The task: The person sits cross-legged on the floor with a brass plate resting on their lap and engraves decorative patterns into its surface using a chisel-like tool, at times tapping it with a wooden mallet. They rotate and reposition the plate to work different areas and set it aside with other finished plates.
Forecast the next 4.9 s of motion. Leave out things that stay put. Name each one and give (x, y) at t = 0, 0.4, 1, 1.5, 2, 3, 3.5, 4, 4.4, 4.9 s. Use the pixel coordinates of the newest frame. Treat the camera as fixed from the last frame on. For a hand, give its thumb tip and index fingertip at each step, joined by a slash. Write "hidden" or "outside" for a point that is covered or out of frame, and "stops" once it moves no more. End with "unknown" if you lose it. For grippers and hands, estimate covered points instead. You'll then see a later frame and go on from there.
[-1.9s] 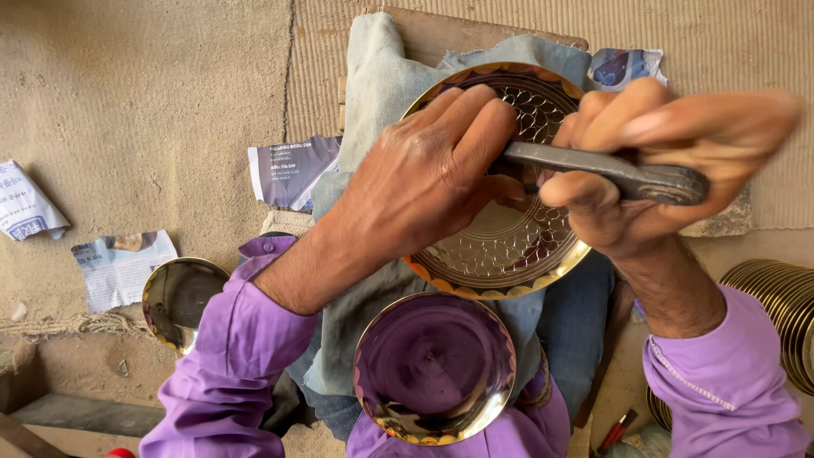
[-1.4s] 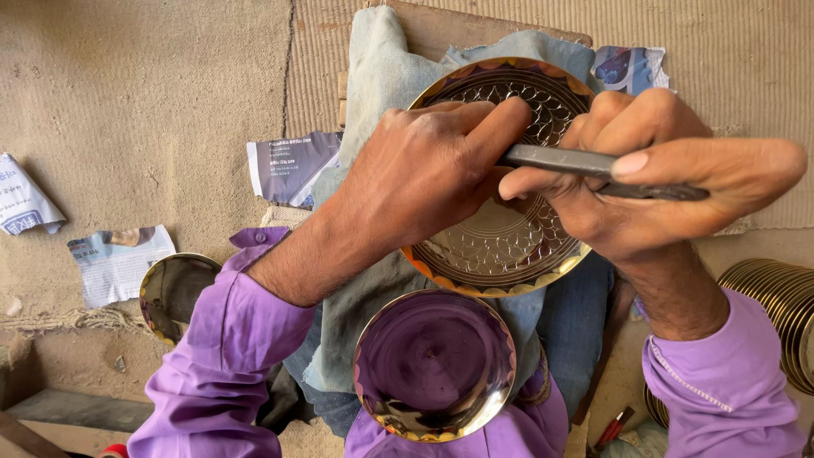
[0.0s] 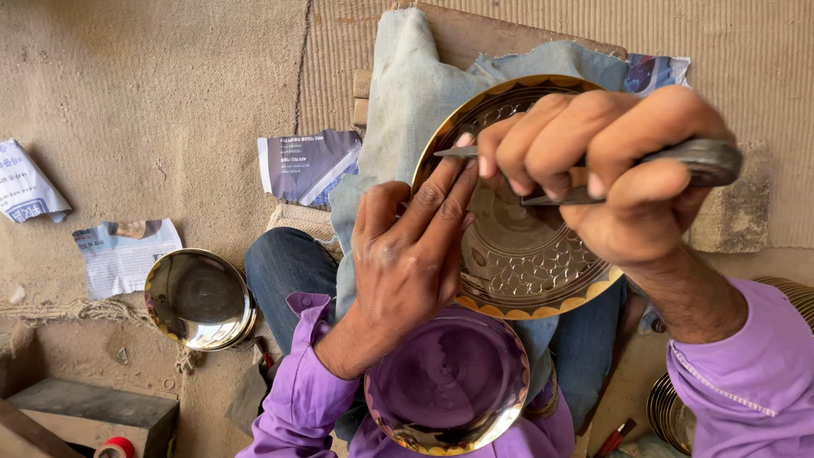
steel divider compass: (591, 172) (592, 158) (583, 153) (581, 153) (578, 161) (583, 153) (621, 205) (547, 201) (510, 203) (443, 201)
left hand: (459, 216)/(471, 169) (458, 215)/(472, 158) (469, 215)/(475, 161) (477, 217)/(480, 172) (476, 222)/(478, 178) (507, 255)/(462, 242) (492, 260)/(449, 249) (447, 254)/(428, 236) (442, 230)/(407, 157) (442, 248)/(410, 173)
right hand: (658, 192)/(607, 169) (655, 131)/(615, 141) (664, 121)/(619, 136) (654, 133)/(621, 136) (646, 154)/(607, 156) (566, 169)/(543, 162) (653, 241)/(655, 200) (606, 229)/(517, 189) (576, 197)/(494, 186) (552, 196)/(534, 174)

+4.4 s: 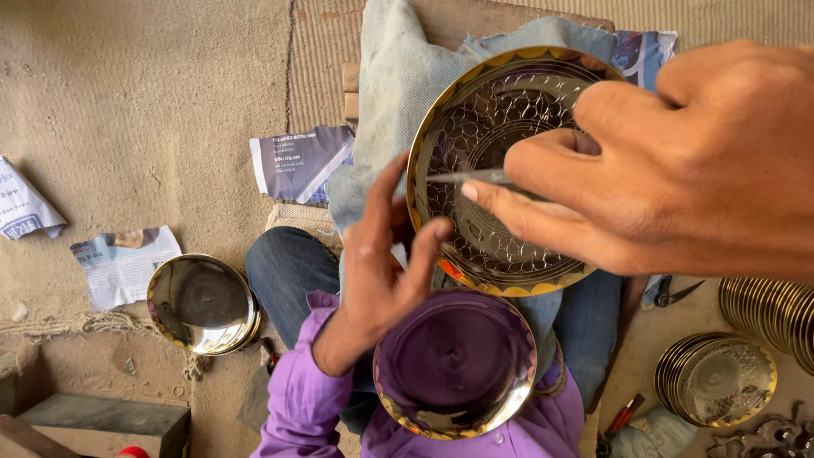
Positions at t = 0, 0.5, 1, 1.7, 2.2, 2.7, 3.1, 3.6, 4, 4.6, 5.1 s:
engraved brass plate: (527, 170) (523, 170) (524, 173) (527, 171) (535, 191) (644, 325) outside outside outside hidden hidden
plain shiny brass plate: (454, 363) (454, 363) (454, 363) (454, 363) (454, 363) (454, 363) (454, 363) (454, 363) (454, 363) (454, 363) (455, 344)
steel divider compass: (509, 181) (441, 185) (578, 130) (615, 124) (663, 231) (760, 401) outside outside outside (679, 335) (674, 360)
left hand: (442, 214)/(402, 143) (443, 233)/(406, 160) (441, 235)/(404, 163) (440, 226)/(404, 160) (435, 223)/(402, 155) (576, 345)/(580, 252) outside outside outside (450, 433)/(435, 383) (405, 292)/(397, 293)
right hand: (574, 169)/(492, 165) (549, 171)/(530, 151) (603, 178)/(523, 77) (617, 193)/(584, 63) (666, 194)/(661, 175) (718, 372)/(719, 329) outside outside outside (665, 317)/(685, 313) (649, 370)/(695, 331)

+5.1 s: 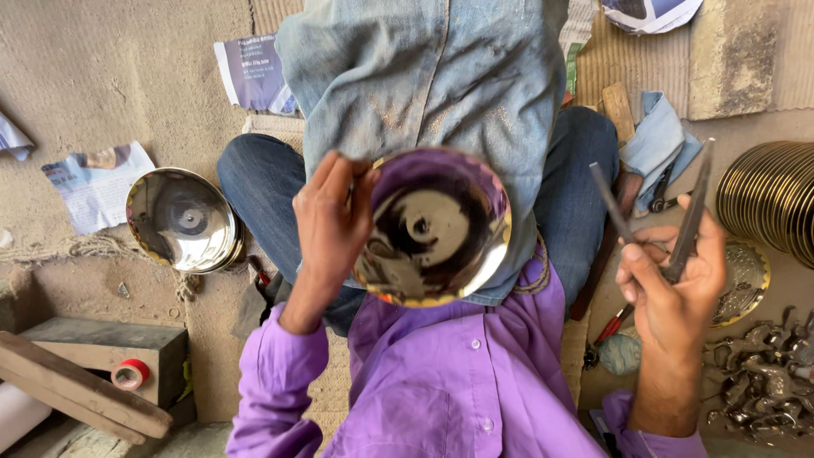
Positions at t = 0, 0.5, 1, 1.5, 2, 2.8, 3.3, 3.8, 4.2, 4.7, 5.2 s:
plain shiny brass plate: (430, 226) (441, 190) (453, 196) (456, 196) (455, 197) (449, 193) (438, 185) (434, 193) (436, 187) stops
steel divider compass: (659, 235) (572, 239) (521, 235) (499, 226) (500, 223) (466, 201) (435, 195) (431, 218) (425, 210) (426, 207) (425, 191)
wooden mallet stick: (618, 112) (618, 112) (618, 112) (618, 112) (618, 112) (618, 112) (618, 112) (618, 112) (618, 112) (679, 106) (758, 122)
small light blue cloth: (659, 146) (659, 146) (659, 146) (659, 146) (659, 146) (659, 146) (659, 146) (659, 146) (664, 126) (658, 111) (665, 148)
left hand: (375, 173)/(367, 175) (433, 234)/(432, 215) (478, 267)/(451, 209) (479, 266)/(452, 211) (478, 266)/(454, 211) (466, 252)/(449, 218) (429, 233)/(447, 192) (435, 230)/(458, 198) (439, 220)/(458, 187) (436, 217)/(457, 187) (444, 204)/(454, 183)
right hand: (632, 247)/(683, 203) (561, 260)/(613, 234) (522, 252)/(549, 227) (506, 248)/(522, 222) (507, 251)/(525, 220) (491, 245)/(486, 207) (494, 229)/(429, 185) (732, 83)/(751, 61) (628, 129)/(649, 111) (645, 100)/(704, 87) (733, 89)/(738, 84)

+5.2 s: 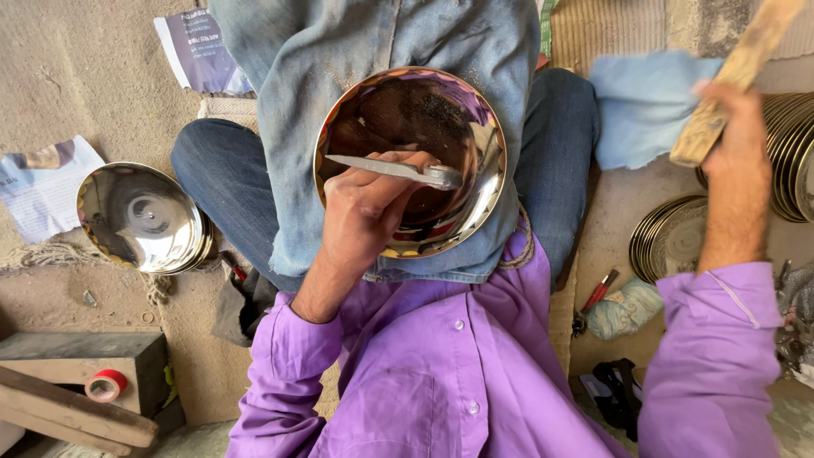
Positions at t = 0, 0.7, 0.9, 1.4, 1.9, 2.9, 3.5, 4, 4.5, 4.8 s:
steel divider compass: (397, 170) (403, 175) (406, 177) (402, 170) (407, 163) (430, 149) (440, 180) (433, 166) (416, 127) (400, 152)
wooden mallet stick: (738, 76) (774, 50) (666, 89) (761, 162) (551, 80) (590, 85) stops
left hand: (418, 183)/(427, 160) (421, 186)/(433, 166) (420, 193)/(432, 174) (421, 185)/(436, 170) (424, 188)/(433, 169) (424, 193)/(448, 170) (378, 219)/(386, 200) (407, 221)/(415, 195) (327, 160)/(315, 138) (330, 176)/(319, 156)
right hand: (714, 41)/(718, 36) (719, 121)/(774, 44) (677, 196)/(749, 120) (556, 239)/(636, 169) (606, 223)/(659, 144) (484, 229)/(458, 152) (503, 208)/(424, 170) (505, 197)/(426, 160) (488, 147)/(397, 107) (470, 165)/(385, 143)

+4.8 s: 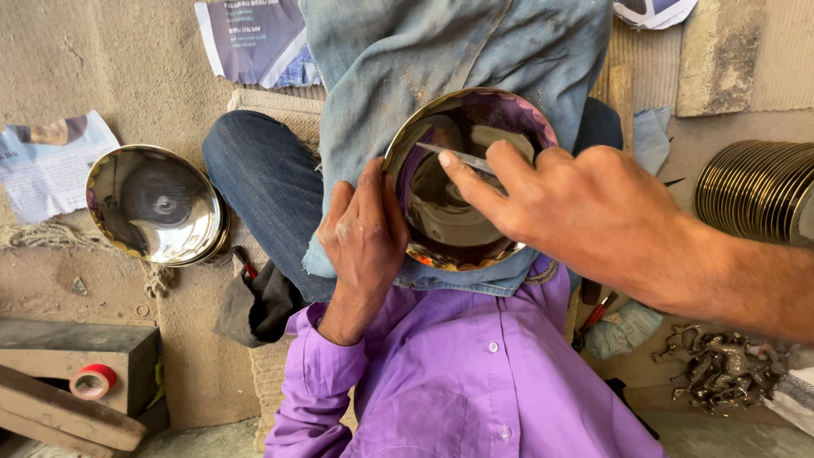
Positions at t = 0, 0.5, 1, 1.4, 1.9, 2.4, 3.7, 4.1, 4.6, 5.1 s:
steel divider compass: (468, 160) (551, 194) (524, 190) (522, 193) (517, 187) (456, 128) (517, 163) (519, 165) (518, 168) (519, 174)
left hand: (384, 178)/(377, 156) (463, 246)/(471, 216) (485, 237)/(480, 201) (487, 238)/(480, 202) (489, 239)/(478, 203) (390, 155)/(382, 129) (393, 218)/(377, 236) (411, 134)/(406, 125) (427, 113)/(415, 101) (394, 192)/(368, 203)
right hand: (536, 179)/(455, 149) (558, 233)/(555, 163) (557, 222)/(509, 176) (565, 219)/(504, 180) (565, 212)/(499, 171) (515, 161)/(452, 122) (513, 215)/(517, 113) (509, 216)/(516, 112) (506, 220)/(520, 119) (503, 222)/(526, 128)

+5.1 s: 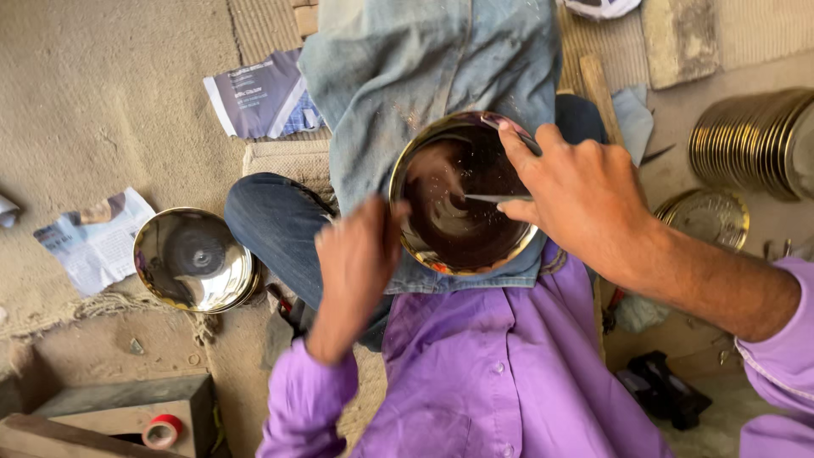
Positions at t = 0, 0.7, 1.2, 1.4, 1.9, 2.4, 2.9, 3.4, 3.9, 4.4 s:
plain shiny brass plate: (467, 192) (466, 193) (463, 196) (461, 191) (458, 201) (418, 215) (199, 83) (227, 83) stops
plain shiny brass plate: (192, 258) (192, 258) (192, 258) (192, 258) (192, 258) (192, 258) (192, 258) (192, 258) (188, 270) (358, 198)
steel divider compass: (511, 169) (515, 184) (517, 184) (516, 183) (518, 195) (635, 192) (596, 196) (594, 195) (591, 211) (601, 229)
left hand: (405, 207)/(383, 221) (409, 182)/(385, 189) (417, 256)/(404, 277) (406, 180)/(383, 191) (411, 255)/(404, 275) (388, 275)/(391, 266) (225, 98)/(223, 88) (181, 264)/(132, 293) (155, 302)/(155, 315) (281, 233)/(273, 214)
right hand: (506, 214)/(509, 129) (504, 222)/(524, 141) (503, 225)/(527, 141) (502, 224)/(527, 142) (504, 232)/(527, 154) (594, 217)/(647, 149) (575, 220)/(606, 165) (575, 216)/(607, 160) (574, 231)/(601, 178) (578, 259)/(614, 185)

